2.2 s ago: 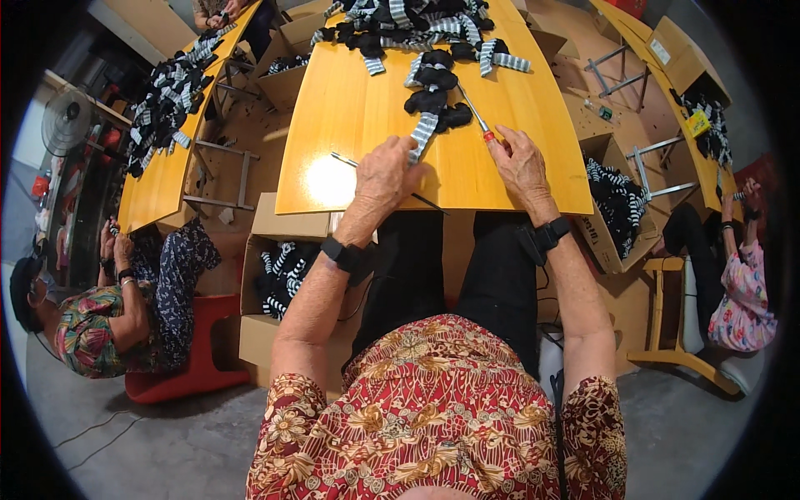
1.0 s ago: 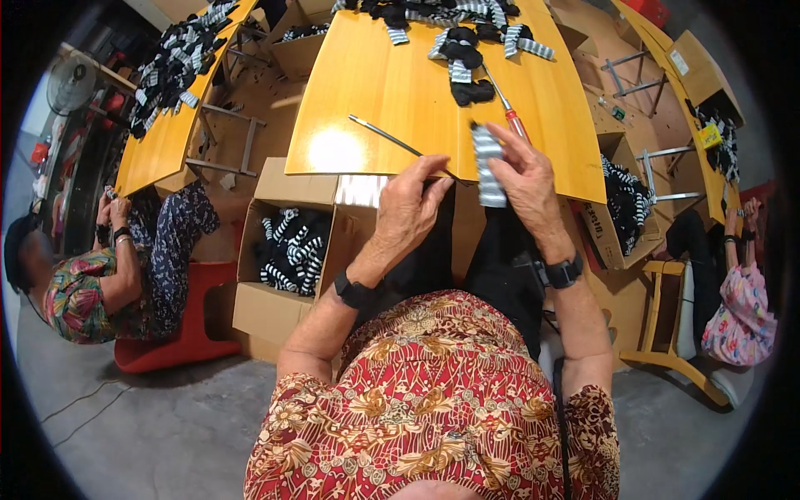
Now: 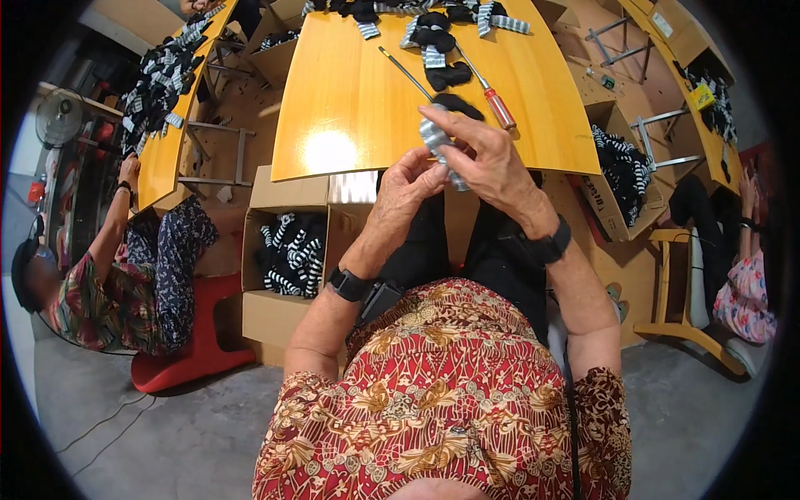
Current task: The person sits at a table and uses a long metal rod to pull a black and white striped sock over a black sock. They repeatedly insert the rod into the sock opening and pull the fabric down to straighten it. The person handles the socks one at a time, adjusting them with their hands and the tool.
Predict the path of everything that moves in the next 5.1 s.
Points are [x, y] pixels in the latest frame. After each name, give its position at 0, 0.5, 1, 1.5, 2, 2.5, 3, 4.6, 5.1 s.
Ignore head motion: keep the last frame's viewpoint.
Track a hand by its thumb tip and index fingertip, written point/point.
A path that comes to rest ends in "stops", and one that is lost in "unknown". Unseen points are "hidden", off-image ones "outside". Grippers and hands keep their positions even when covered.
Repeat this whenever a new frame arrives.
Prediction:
black and white striped sock: [442, 135] [409, 149] [409, 146] [408, 147] [418, 143] [416, 140] [425, 156] [449, 159] [431, 172]
left hand: [442, 167]/[443, 155] [422, 175]/[423, 176] [426, 171]/[428, 174] [431, 173]/[429, 175] [436, 185]/[437, 180] [432, 184]/[431, 177] [411, 177]/[414, 175] [419, 187]/[427, 183] [429, 186]/[431, 188]
right hand: [450, 147]/[432, 108] [458, 191]/[453, 179] [454, 180]/[449, 178] [455, 181]/[453, 180] [452, 183]/[448, 178] [448, 179]/[447, 174] [438, 192]/[437, 188] [441, 193]/[442, 190] [454, 179]/[452, 179]

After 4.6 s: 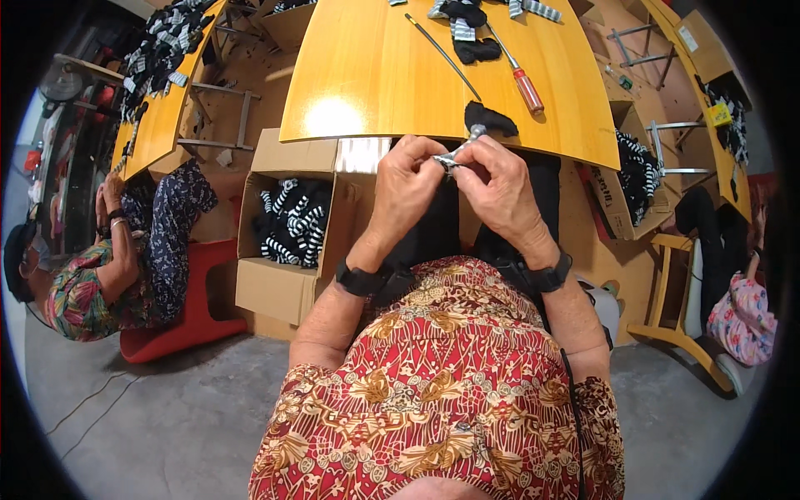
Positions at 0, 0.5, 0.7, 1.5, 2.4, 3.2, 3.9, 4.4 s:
black and white striped sock: [474, 134] [454, 146] [460, 154] [463, 141] [471, 137] [469, 130] [457, 142] [455, 139]
left hand: [439, 160]/[447, 157] [451, 160]/[452, 162] [452, 152]/[447, 154] [451, 151]/[451, 152] [449, 152]/[451, 152] [463, 154]/[467, 151] [464, 165]/[463, 166] [457, 156]/[453, 157]
right hand: [463, 169]/[464, 166] [477, 156]/[475, 156] [475, 152]/[473, 152] [481, 154]/[480, 149] [475, 155]/[474, 158] [479, 153]/[476, 151] [483, 156]/[482, 158] [482, 156]/[483, 158]

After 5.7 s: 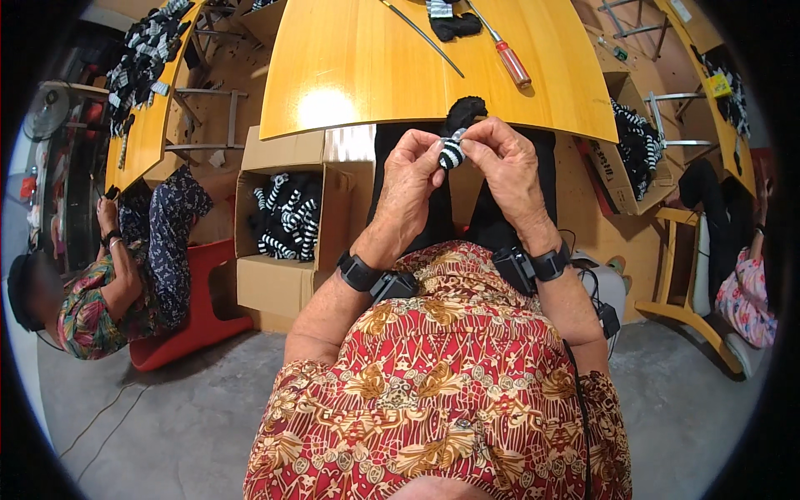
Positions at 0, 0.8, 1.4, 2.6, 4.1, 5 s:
left hand: [442, 140]/[441, 144] [445, 141]/[446, 143] [446, 141]/[442, 139] [444, 138]/[442, 138] [455, 139]/[461, 141] [452, 135]/[448, 134]
right hand: [468, 143]/[467, 145] [473, 143]/[471, 137] [472, 141]/[475, 140] [471, 142]/[476, 144] [476, 129]/[475, 131] [476, 127]/[474, 133]

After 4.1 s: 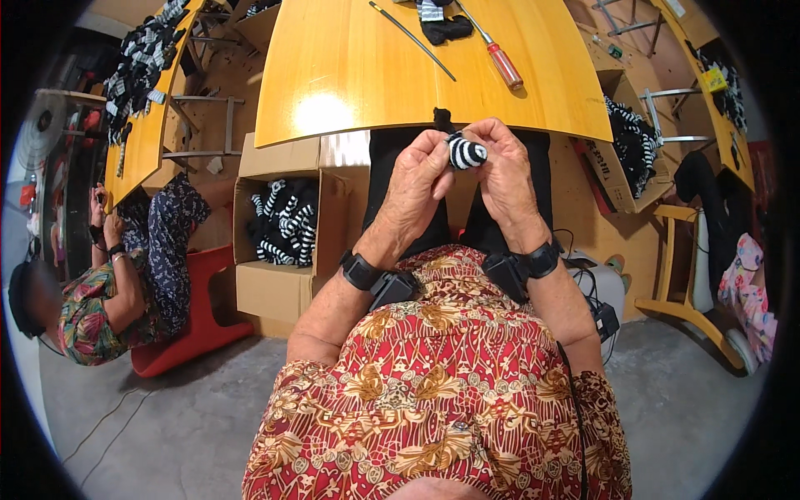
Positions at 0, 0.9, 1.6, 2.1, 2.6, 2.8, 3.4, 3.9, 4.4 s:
black and white striped sock: [460, 145] [449, 139] [449, 146] [464, 155] [450, 156] [451, 163] [444, 148] [442, 145] [465, 147]
left hand: [447, 143]/[453, 145] [443, 140]/[439, 138] [440, 138]/[437, 138] [449, 150]/[450, 148] [448, 148]/[448, 150] [449, 153]/[448, 155] [434, 152]/[433, 144] [434, 140]/[425, 130] [452, 146]/[455, 141]
right hand: [467, 132]/[466, 135] [467, 131]/[466, 137] [464, 138]/[466, 143] [470, 137]/[469, 139] [466, 148]/[471, 152] [467, 152]/[472, 156] [464, 148]/[465, 152] [463, 147]/[462, 148] [474, 136]/[474, 138]

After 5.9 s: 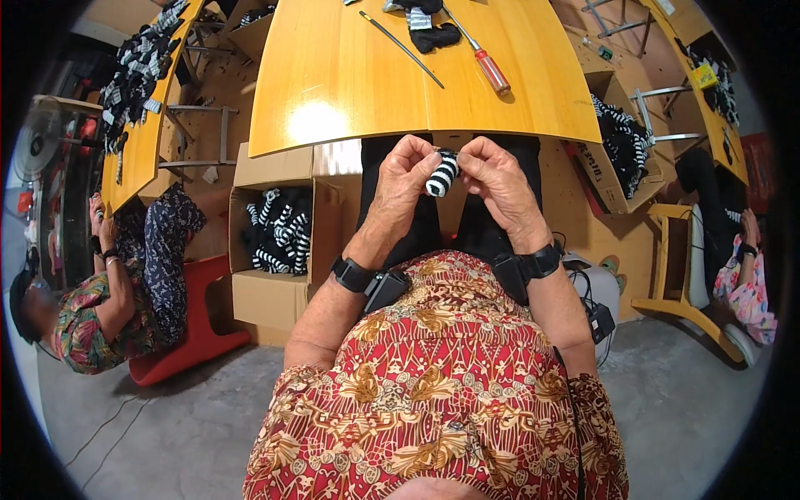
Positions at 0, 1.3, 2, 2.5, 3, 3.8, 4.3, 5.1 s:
black and white striped sock: [441, 172] [442, 179] [453, 149] [447, 169] [438, 182] [447, 191] [452, 189] [472, 157]
left hand: [437, 152]/[433, 154] [435, 162]/[443, 156] [430, 155]/[433, 147] [429, 156]/[428, 152] [434, 160]/[432, 156] [438, 167]/[436, 160] [451, 161]/[448, 158] [458, 154]/[451, 143]
right hand: [464, 154]/[462, 159] [444, 189]/[442, 169] [461, 168]/[468, 152] [465, 160]/[461, 147] [456, 172]/[454, 161] [466, 169]/[475, 168] [474, 183]/[482, 174] [487, 145]/[487, 154]

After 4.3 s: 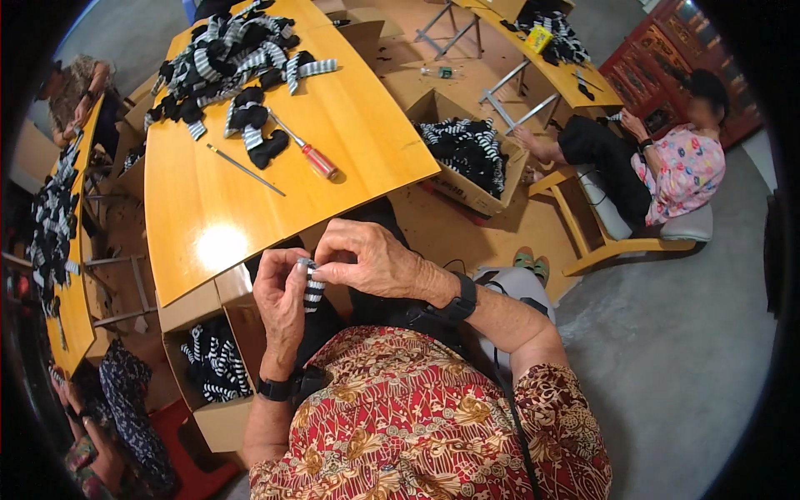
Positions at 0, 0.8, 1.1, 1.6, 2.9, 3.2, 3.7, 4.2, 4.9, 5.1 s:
black and white striped sock: [311, 285] [316, 253] [309, 262] [323, 248] [241, 252] [248, 247] [240, 247] [237, 219] [240, 217] [235, 221]
red-handled screwdriver: [301, 144] [301, 144] [301, 144] [301, 144] [338, 271] [345, 294] [339, 293] [326, 284] [303, 262] [309, 261]
left hand: [303, 263]/[300, 260] [302, 256]/[297, 248] [302, 261]/[299, 249] [324, 265]/[313, 242] [216, 246]/[234, 238] [219, 242]/[242, 229] [221, 233]/[234, 232] [220, 214]/[244, 210] [253, 210]/[274, 217] [245, 221]/[276, 215]
right hand: [324, 274]/[330, 262] [323, 237]/[328, 243] [322, 247]/[327, 255] [333, 256]/[327, 256] [377, 271]/[349, 246] [388, 304]/[358, 280] [377, 302]/[349, 278] [363, 299]/[336, 273] [329, 279]/[312, 254] [338, 280]/[323, 257]

